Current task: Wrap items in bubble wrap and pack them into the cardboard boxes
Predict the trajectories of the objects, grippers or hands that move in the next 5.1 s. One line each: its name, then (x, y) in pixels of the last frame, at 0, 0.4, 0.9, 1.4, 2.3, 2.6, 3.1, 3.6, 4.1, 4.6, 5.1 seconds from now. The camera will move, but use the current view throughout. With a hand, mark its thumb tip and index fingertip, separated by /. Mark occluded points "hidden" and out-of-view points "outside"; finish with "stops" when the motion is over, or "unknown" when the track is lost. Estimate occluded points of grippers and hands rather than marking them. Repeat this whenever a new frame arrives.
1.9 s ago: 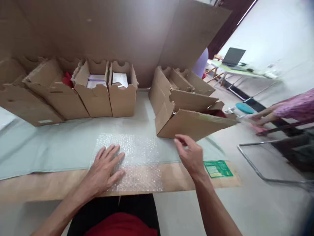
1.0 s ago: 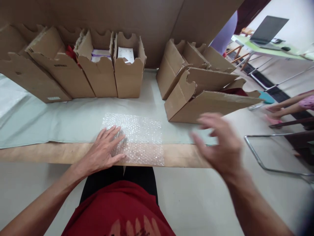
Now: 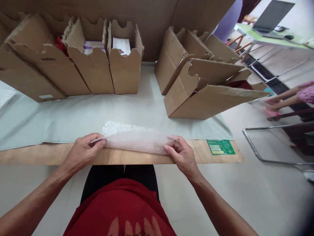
small bubble wrap sheet: (136, 139) (136, 137) (134, 137) (139, 134) (133, 121) (136, 121) (138, 121) (137, 122) (137, 123) (138, 123) (137, 129)
left hand: (106, 141)/(105, 143) (108, 135)/(106, 127) (106, 136)/(106, 126) (125, 113)/(135, 104) (128, 131)/(129, 124) (128, 135)/(129, 138) (128, 130)/(129, 131) (130, 136)/(134, 128) (127, 134)/(133, 134) (131, 124)/(133, 123) (129, 134)/(133, 128)
right hand: (164, 144)/(166, 138) (164, 143)/(166, 133) (161, 137)/(163, 138) (147, 153)/(146, 138) (142, 139)/(135, 135) (149, 124)/(143, 121) (140, 108)/(136, 115) (140, 122)/(135, 118) (139, 140)/(137, 133) (145, 129)/(143, 124) (144, 131)/(138, 129)

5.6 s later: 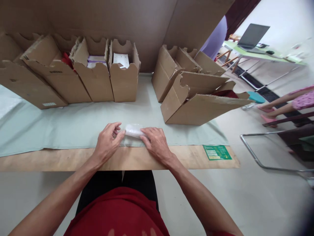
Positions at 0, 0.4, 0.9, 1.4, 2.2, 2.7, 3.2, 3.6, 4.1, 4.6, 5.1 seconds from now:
small bubble wrap sheet: (133, 131) (131, 142) (155, 149) hidden (217, 104) (168, 114) stops
cardboard box with dark red pouch: (198, 102) (198, 102) (198, 102) (202, 102) (204, 102) (213, 102) (204, 104) (139, 121) (166, 130) (153, 129) (139, 122)
left hand: (125, 131)/(123, 125) (129, 141)/(126, 129) (157, 150)/(157, 138) (197, 106)/(202, 106) (193, 116)/(201, 117) (179, 111)/(182, 88) (193, 112)/(180, 90) (127, 133)/(120, 121) (137, 144)/(129, 126) (127, 145)/(121, 132) (122, 138)/(121, 141)
right hand: (141, 136)/(138, 132) (136, 150)/(133, 150) (163, 148)/(161, 146) outside (213, 107)/(205, 110) (290, 111)/(286, 107) (223, 111)/(218, 106) (170, 129)/(170, 118) (183, 142)/(187, 135) (171, 145)/(173, 135) (158, 138)/(161, 126)

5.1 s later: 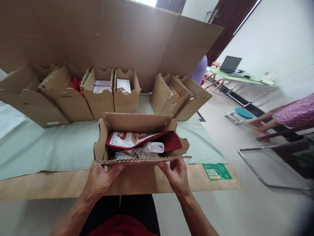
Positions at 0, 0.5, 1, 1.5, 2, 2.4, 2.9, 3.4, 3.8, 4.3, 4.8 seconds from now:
cardboard box with dark red pouch: (140, 143) (165, 139) (169, 133) (165, 121) (168, 112) (163, 112) (173, 108) (162, 100) (161, 96) (160, 96) (157, 86)
left hand: (124, 161)/(121, 162) (140, 125)/(139, 114) (146, 126)/(142, 114) (148, 119)/(144, 110) (155, 120)/(152, 107) (148, 124)/(143, 110) (154, 121)/(149, 107) (154, 123)/(144, 107) (148, 116)/(143, 104) (146, 116)/(144, 99) (140, 138)/(141, 125)
right hand: (158, 159)/(161, 146) (165, 187)/(177, 172) (165, 158)/(168, 147) (163, 144)/(165, 134) (161, 139)/(165, 132) (158, 139)/(160, 130) (167, 136)/(170, 126) (160, 119)/(163, 117) (183, 106)/(187, 95) (179, 104)/(176, 103) (167, 108)/(163, 105)

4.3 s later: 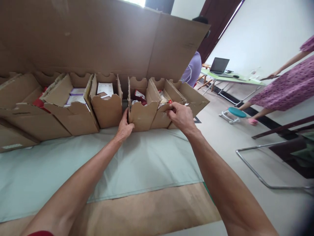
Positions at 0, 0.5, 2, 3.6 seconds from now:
cardboard box with dark red pouch: (142, 105) (134, 98) stops
cardboard box with white carton: (107, 102) (107, 102) (164, 139) (167, 133)
left hand: (133, 126)/(129, 106) (125, 155)/(127, 138) (129, 169)/(121, 141) (145, 149)/(137, 119)
right hand: (169, 111)/(166, 109) (152, 120)/(148, 115) (184, 162)/(185, 153) (171, 135)/(156, 117)

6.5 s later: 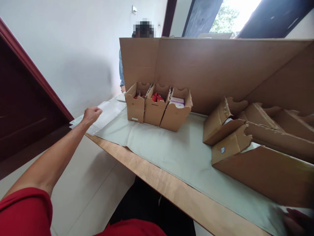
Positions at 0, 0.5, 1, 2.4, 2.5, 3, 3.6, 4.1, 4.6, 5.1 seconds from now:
square bubble wrap sheet: (104, 115) (98, 106) (154, 156) (186, 172) (183, 168) (183, 166) (183, 166) (172, 159) (100, 116) (106, 117)
long bubble wrap sheet: hidden hidden hidden hidden hidden (104, 113) (103, 115) (128, 138) (127, 142) (166, 160)
left hand: (100, 111)/(101, 113) (93, 98)/(91, 99) (135, 147)/(146, 135) (167, 175)/(171, 160) (167, 174)/(170, 159) (111, 127)/(109, 122) (101, 115)/(100, 115) (163, 163)/(158, 144) (100, 108)/(93, 108) (139, 137)/(138, 129)

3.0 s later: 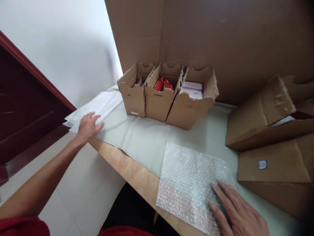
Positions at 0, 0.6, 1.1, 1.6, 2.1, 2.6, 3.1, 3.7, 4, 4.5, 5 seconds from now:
square bubble wrap sheet: (194, 187) (194, 187) (176, 175) (92, 111) (101, 112) stops
long bubble wrap sheet: (96, 108) (92, 111) (117, 144) (120, 144) (168, 176) (186, 178) (193, 206) (196, 205) stops
left hand: (104, 124)/(103, 118) (89, 112)/(90, 111) (162, 186)/(159, 150) (89, 102)/(84, 102) (134, 139)/(135, 127) (151, 158)/(154, 150) (188, 191)/(190, 187) (192, 183)/(213, 163) (192, 214)/(196, 181) (206, 224)/(225, 193) (177, 209)/(189, 186)
right hand: (213, 205)/(210, 183) (213, 199)/(208, 184) (202, 193)/(193, 188) (130, 140)/(138, 125) (183, 164)/(170, 153) (231, 215)/(219, 202) outside/(251, 229) outside/(283, 213) (199, 209)/(208, 185) (214, 219)/(226, 192) (218, 235)/(222, 206)

